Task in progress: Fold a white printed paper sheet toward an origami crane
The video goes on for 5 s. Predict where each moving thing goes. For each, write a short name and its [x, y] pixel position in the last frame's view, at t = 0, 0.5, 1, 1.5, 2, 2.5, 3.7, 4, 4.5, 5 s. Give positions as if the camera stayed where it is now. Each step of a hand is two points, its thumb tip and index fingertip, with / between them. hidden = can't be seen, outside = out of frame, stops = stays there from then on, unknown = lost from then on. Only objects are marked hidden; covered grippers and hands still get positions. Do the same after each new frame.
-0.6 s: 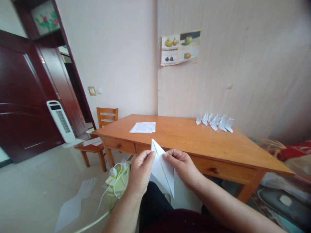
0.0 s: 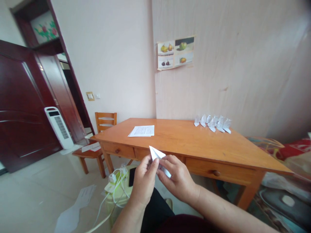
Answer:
folded white origami paper: [159, 158] [163, 172] [165, 180] [165, 182] [162, 181] [162, 183] [166, 184] [166, 185] [166, 186] [167, 187]
left hand: [159, 160]/[160, 155] [156, 160]/[159, 162] [154, 158]/[156, 162] [159, 160]/[159, 164] [158, 161]/[161, 165] [159, 162]/[161, 167] [160, 162]/[160, 167] [161, 161]/[160, 168] [162, 162]/[162, 167] [164, 163]/[163, 167]
right hand: [159, 172]/[154, 165] [166, 159]/[164, 159] [165, 160]/[166, 167] [163, 159]/[163, 163] [165, 161]/[164, 164] [164, 161]/[164, 165] [164, 161]/[165, 163] [164, 158]/[167, 163] [165, 159]/[167, 164] [166, 160]/[168, 164]

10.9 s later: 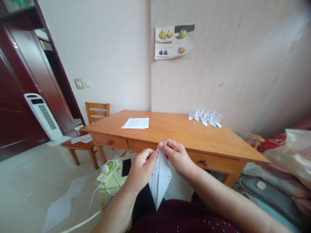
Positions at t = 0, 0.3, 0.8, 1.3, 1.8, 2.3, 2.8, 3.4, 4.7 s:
folded white origami paper: [160, 177] [161, 174] [162, 173] [164, 171] [161, 174] [159, 176] [161, 174] [161, 171] [157, 174]
left hand: [158, 154]/[157, 160] [160, 156]/[161, 158] [156, 155]/[158, 157] [159, 160]/[160, 154] [160, 154]/[160, 157] [159, 151]/[159, 156] [157, 155]/[158, 159] [155, 156]/[156, 160] [153, 151]/[154, 151]
right hand: [161, 145]/[161, 151] [162, 143]/[163, 150] [163, 143]/[164, 150] [165, 141]/[167, 149] [162, 144]/[163, 151] [160, 146]/[161, 152] [163, 143]/[165, 149] [165, 141]/[167, 148] [158, 153]/[161, 159]

